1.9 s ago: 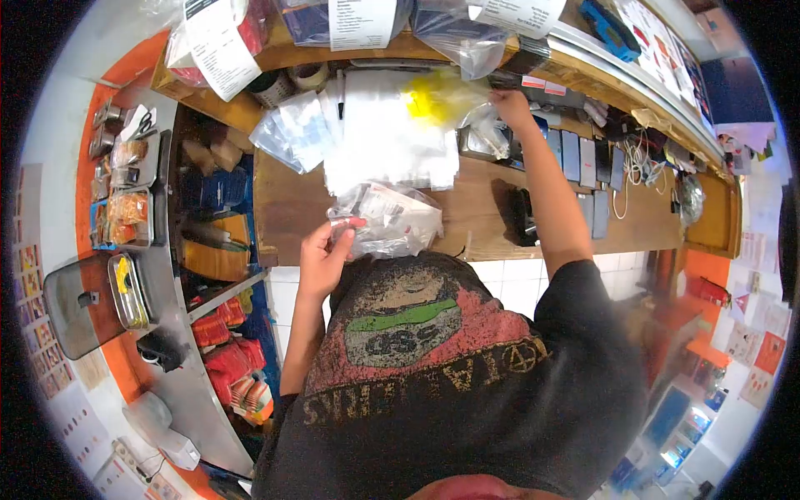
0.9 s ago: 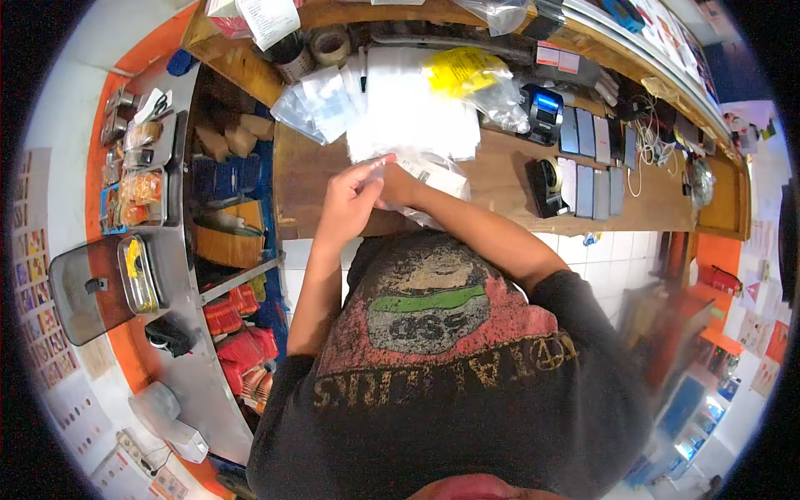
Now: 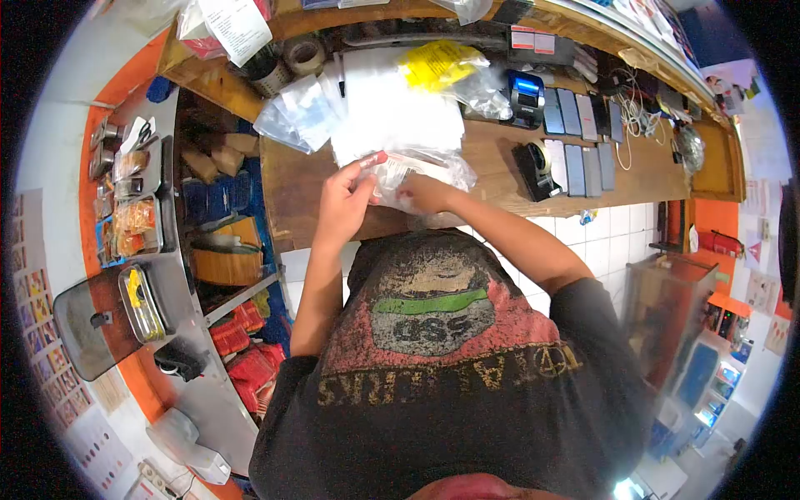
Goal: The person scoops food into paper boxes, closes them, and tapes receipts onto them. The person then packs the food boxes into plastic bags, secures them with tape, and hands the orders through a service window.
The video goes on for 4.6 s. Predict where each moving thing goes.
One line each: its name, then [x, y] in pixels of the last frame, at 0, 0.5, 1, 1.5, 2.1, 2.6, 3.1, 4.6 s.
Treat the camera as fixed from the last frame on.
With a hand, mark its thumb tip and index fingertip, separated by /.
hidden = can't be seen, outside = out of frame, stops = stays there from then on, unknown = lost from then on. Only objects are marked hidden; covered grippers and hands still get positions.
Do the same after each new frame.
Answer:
clear plastic bag with paper food box: [422, 179] [437, 175] [426, 198] [418, 179] [431, 180] [430, 179] [434, 177] [425, 169]
left hand: [374, 177]/[382, 158] [387, 176]/[390, 147] [375, 237]/[339, 185] [442, 209]/[428, 172] [429, 193]/[427, 173] [434, 192]/[428, 174] [443, 189]/[434, 177] [429, 177]/[428, 174]
right hand: [409, 206]/[401, 199] [485, 198]/[483, 188] [503, 217]/[511, 167] [417, 187]/[415, 167] [509, 89]/[508, 84] [507, 86]/[510, 87] [535, 134]/[531, 127] [433, 186]/[428, 175]

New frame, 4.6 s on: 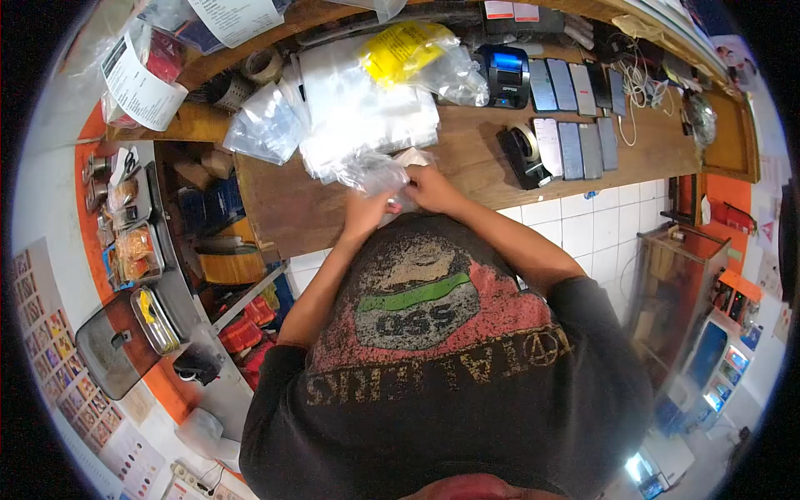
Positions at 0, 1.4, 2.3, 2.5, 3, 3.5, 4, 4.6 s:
clear plastic bag with paper food box: [388, 177] [401, 186] [402, 184] [401, 190] [415, 176] [397, 185] stops
long white printed receipt: hidden hidden hidden hidden hidden outside [696, 54] [604, 125]
left hand: [393, 186]/[393, 181] [396, 183]/[394, 177] [399, 183]/[398, 177] [397, 182]/[395, 179] [441, 173]/[437, 159] unknown
right hand: [400, 193]/[395, 181] [407, 172]/[404, 158] [405, 173]/[402, 158] [402, 178]/[397, 161] [501, 110]/[497, 100] outside [693, 73]/[705, 43] [572, 181]/[580, 165]

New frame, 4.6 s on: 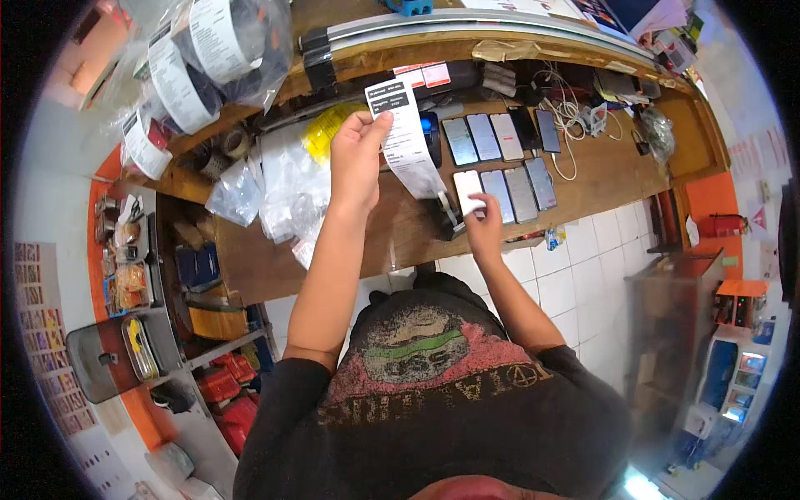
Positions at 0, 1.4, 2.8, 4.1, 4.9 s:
clear plastic bag with paper food box: [306, 247] [306, 247] [322, 235] outside outside
long white printed receipt: [404, 140] [445, 259] [318, 248] outside outside
left hand: [387, 114]/[389, 119] [447, 247]/[451, 244] [306, 252]/[292, 242] [451, 208]/[448, 191] [476, 187]/[476, 178]
right hand: [467, 216]/[472, 198] [456, 276]/[461, 279] [327, 274]/[335, 272] outside outside

